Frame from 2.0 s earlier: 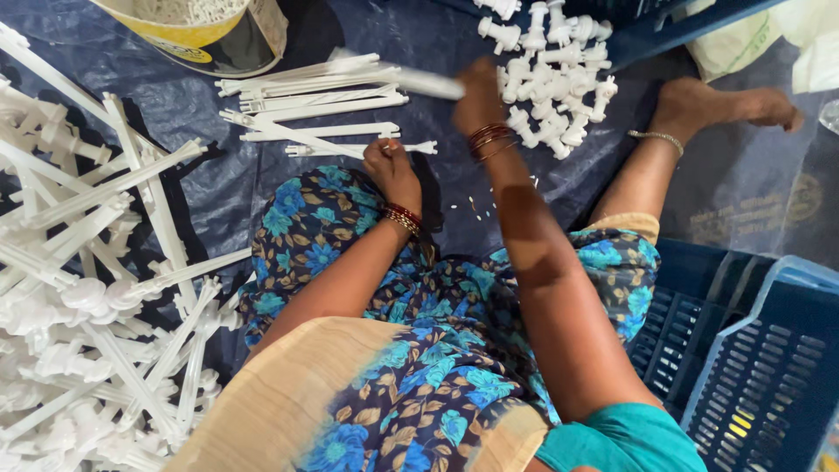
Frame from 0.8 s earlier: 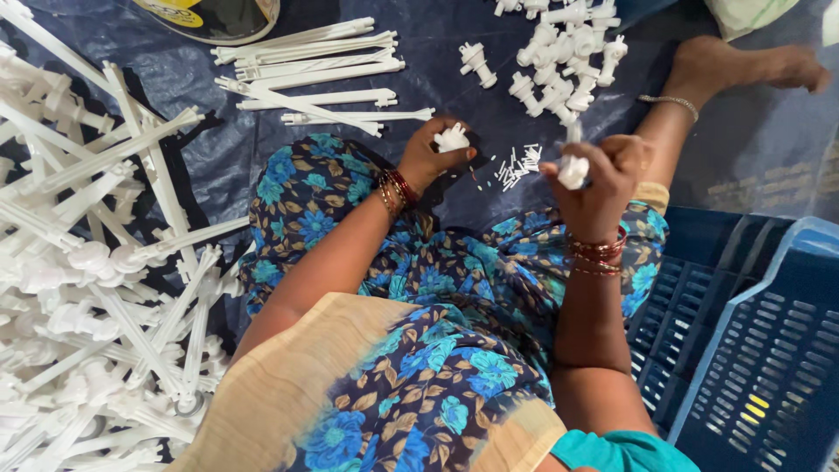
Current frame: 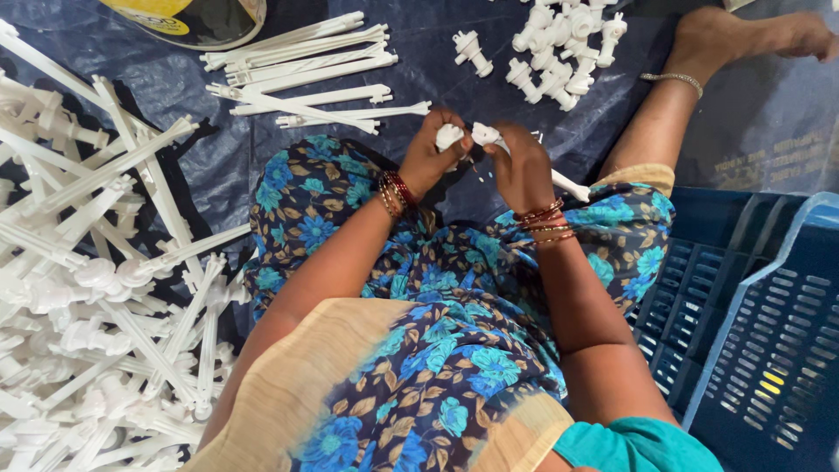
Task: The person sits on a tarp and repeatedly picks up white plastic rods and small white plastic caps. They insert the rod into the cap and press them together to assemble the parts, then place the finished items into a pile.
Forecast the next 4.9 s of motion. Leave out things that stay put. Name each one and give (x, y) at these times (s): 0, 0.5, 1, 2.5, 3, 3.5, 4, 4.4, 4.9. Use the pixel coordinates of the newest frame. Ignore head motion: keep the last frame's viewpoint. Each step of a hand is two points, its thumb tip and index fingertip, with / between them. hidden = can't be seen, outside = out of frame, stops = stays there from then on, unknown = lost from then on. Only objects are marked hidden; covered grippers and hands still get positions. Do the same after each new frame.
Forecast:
long white plastic rod: (531, 161) (527, 158) (522, 154) (551, 142) (509, 71) (542, 63) (556, 77) (535, 101) (529, 119)
small white plastic cap: (448, 136) (454, 142) (457, 137) (465, 138) (427, 121) (446, 124) (453, 131) stops
tiny white plastic pin: hidden hidden hidden hidden hidden (481, 119) (457, 132) hidden hidden
left hand: (470, 146)/(461, 125) (472, 149)/(472, 123) (471, 142)/(469, 127) (466, 138)/(465, 129) (419, 104)/(424, 108) (433, 106)/(440, 108) (444, 120)/(449, 122) (452, 127)/(459, 120) (457, 128)/(457, 123)
right hand: (488, 145)/(492, 127) (484, 145)/(481, 127) (484, 143)/(483, 123) (486, 143)/(484, 121) (516, 130)/(520, 133) (488, 127)/(489, 116) (460, 137)/(462, 135) (472, 140)/(470, 142) (460, 145)/(467, 143)

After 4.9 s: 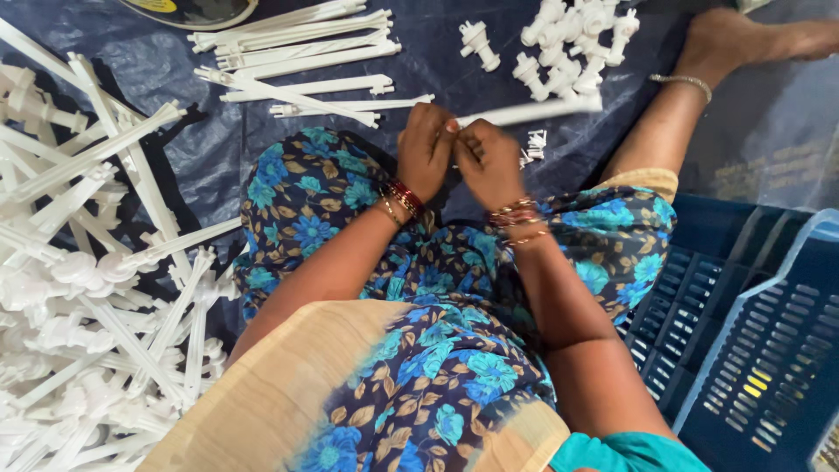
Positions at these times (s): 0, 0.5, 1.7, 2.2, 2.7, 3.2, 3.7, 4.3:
long white plastic rod: (527, 113) (521, 172) (520, 162) (501, 104) hidden hidden hidden hidden
small white plastic cap: (452, 131) (450, 136) (449, 145) (463, 39) hidden hidden hidden hidden
long white plastic rod: (353, 105) (353, 105) (353, 105) (353, 105) (353, 105) (364, 138) (467, 187) (471, 161)
small white plastic cap: (480, 46) (480, 46) (480, 46) (476, 69) (474, 81) (398, 128) (411, 131) (435, 143)
left hand: (453, 122)/(453, 117) (462, 130)/(456, 126) (473, 158)/(455, 130) (412, 111)/(398, 110) (417, 120)/(397, 118) (421, 117)/(405, 112) (435, 128)/(425, 117) (460, 146)/(452, 130)
right hand: (456, 139)/(464, 137) (457, 155)/(468, 127) (451, 150)/(457, 137) (470, 95)/(479, 71) (468, 94)/(474, 61) (453, 136)/(455, 124) (514, 213)/(510, 193) (485, 139)/(483, 122)

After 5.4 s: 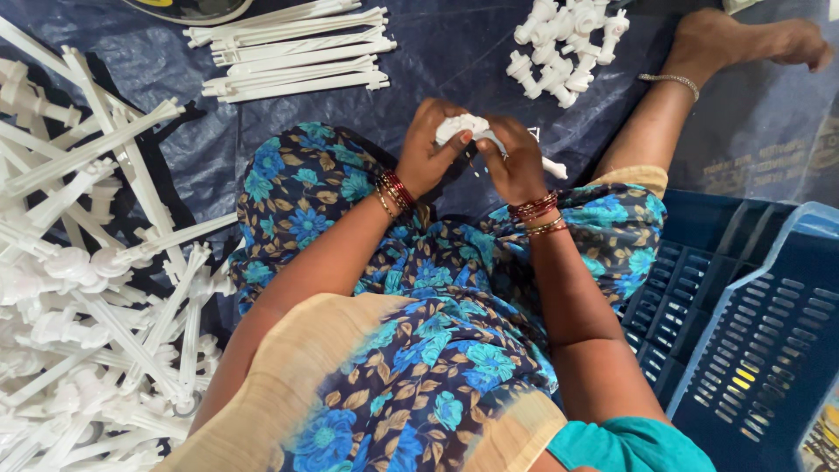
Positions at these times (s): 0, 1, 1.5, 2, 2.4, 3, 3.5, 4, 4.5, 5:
long white plastic rod: (518, 148) (519, 142) (523, 142) (523, 147) (512, 144) (522, 148) (560, 141) (508, 66) (511, 62) (537, 63)
small white plastic cap: (451, 128) (453, 136) (457, 137) (458, 137) (453, 132) (455, 136) (452, 132) (424, 117) (430, 127) (443, 131)
left hand: (468, 135)/(463, 115) (473, 145)/(475, 113) (472, 144)/(467, 127) (470, 143)/(464, 126) (468, 135)/(462, 119) (468, 139)/(460, 124) (459, 129)/(456, 121) (416, 100)/(417, 110) (419, 104)/(425, 108) (435, 108)/(441, 111)
right hand: (481, 140)/(482, 118) (482, 142)/(475, 125) (486, 142)/(477, 125) (481, 142)/(476, 123) (480, 138)/(475, 115) (477, 137)/(473, 119) (477, 138)/(476, 114) (525, 123)/(528, 122) (520, 128)/(521, 123) (456, 130)/(460, 124)

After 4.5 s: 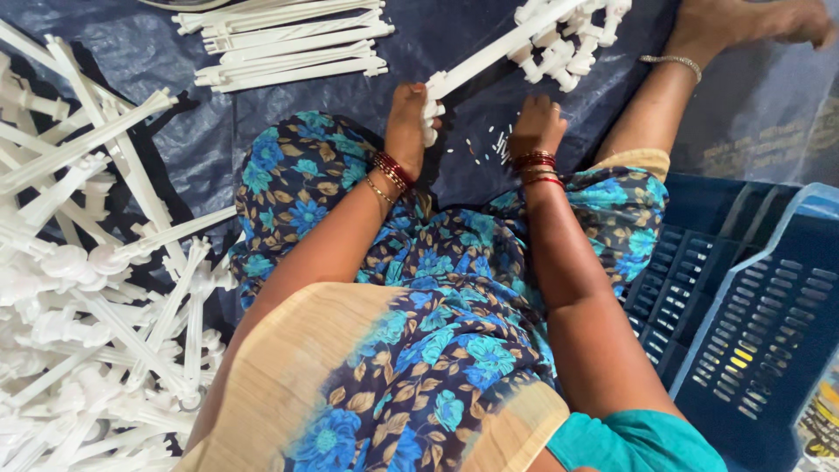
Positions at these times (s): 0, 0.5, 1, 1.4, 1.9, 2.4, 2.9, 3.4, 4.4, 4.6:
long white plastic rod: (514, 39) (549, 42) (552, 36) (548, 52) (538, 84) (529, 146) (537, 134) (552, 134) (558, 79) (357, 88)
small white plastic cap: (431, 110) (444, 114) (446, 111) (447, 104) (448, 103) (456, 112) (456, 117) (461, 124) (465, 36) (195, 133)
long white plastic rod: (299, 76) (299, 76) (299, 76) (299, 76) (299, 76) (299, 76) (299, 76) (299, 76) (299, 76) (336, 69)
left hand: (420, 86)/(427, 90) (436, 91)/(443, 93) (436, 93)/(443, 92) (447, 97)/(449, 98) (449, 100)/(451, 98) (464, 107)/(460, 102) (469, 129)/(462, 105) (467, 146)/(467, 108) (419, 86)/(408, 64) (411, 91)/(403, 84)
right hand: (528, 111)/(529, 106) (458, 114)/(462, 107) (450, 111)/(456, 108) (462, 110)/(462, 113) (458, 128)/(478, 97) (458, 136)/(468, 108) (467, 131)/(471, 104) (479, 141)/(482, 116) (536, 86)/(557, 70) (462, 86)/(461, 47)

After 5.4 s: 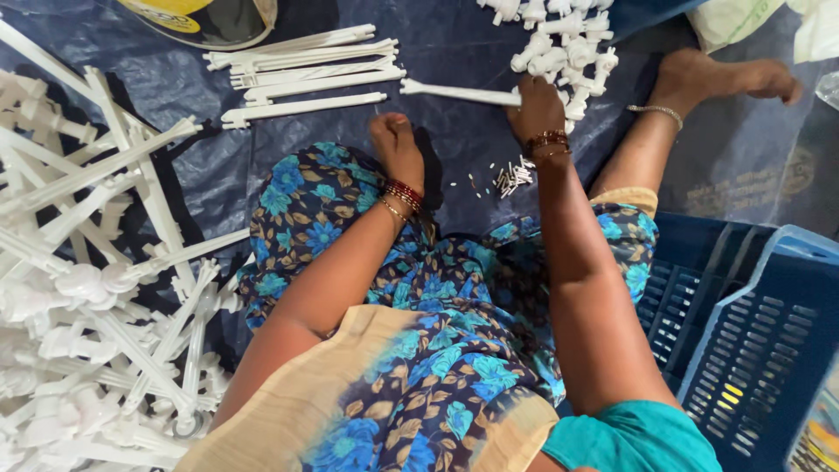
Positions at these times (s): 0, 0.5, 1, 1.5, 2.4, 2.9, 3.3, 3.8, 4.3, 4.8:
long white plastic rod: (469, 94) (518, 101) (631, 177) (554, 177) (554, 171) (540, 169) (551, 169) (543, 170) (557, 170) (573, 160)
small white plastic cap: hidden (448, 182) (455, 163) (460, 157) (463, 160) (460, 156) (462, 159) stops
left hand: (404, 118)/(399, 117) (458, 145)/(465, 144) (471, 161)/(469, 144) (479, 169)/(476, 144) (481, 166)/(474, 147) (480, 160)/(477, 144) (481, 163)/(477, 144) (482, 163)/(479, 145) (482, 165)/(475, 152) (475, 163)/(471, 151)
right hand: (512, 105)/(522, 87) (540, 137)/(548, 116) (590, 154)/(618, 142) (495, 164)/(493, 137) (495, 163)/(487, 148) (494, 158)/(490, 139) (496, 161)/(491, 144) stops

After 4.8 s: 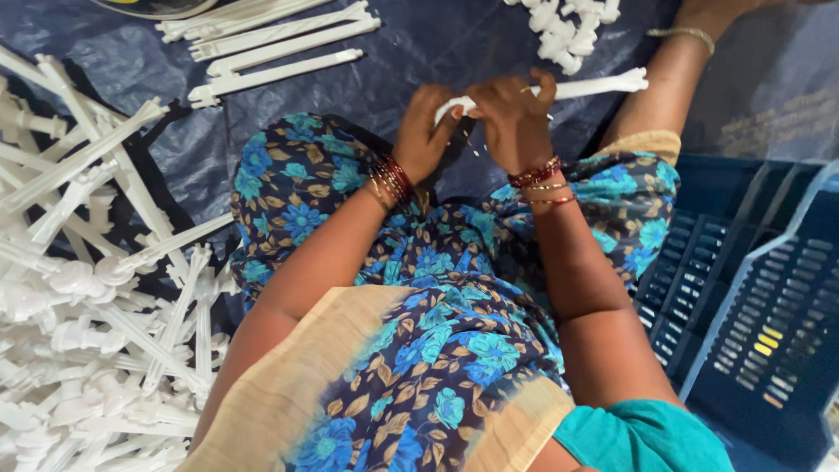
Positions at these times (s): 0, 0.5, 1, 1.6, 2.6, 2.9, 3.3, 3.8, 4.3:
long white plastic rod: (554, 92) (494, 31) (522, 31) (548, 34) (538, 37) (532, 45) (536, 124) (521, 141) (485, 76)
small white plastic cap: (446, 110) (430, 93) (440, 106) (443, 111) (445, 105) (448, 109) (451, 115) (446, 121) (376, 28)
left hand: (457, 109)/(453, 96) (423, 79)/(427, 78) (428, 86)/(435, 86) (437, 97)/(442, 96) (445, 100)/(448, 94) (451, 103)/(450, 102) (447, 105)/(449, 102) (470, 127)/(452, 105) (368, 79)/(363, 74)
right hand: (476, 102)/(465, 87) (525, 102)/(529, 104) (487, 105)/(486, 97) (450, 111)/(454, 106) (463, 111)/(462, 115) (466, 111)/(463, 114) (444, 134)/(462, 97) (450, 123)/(460, 118) (469, 101)/(470, 75)

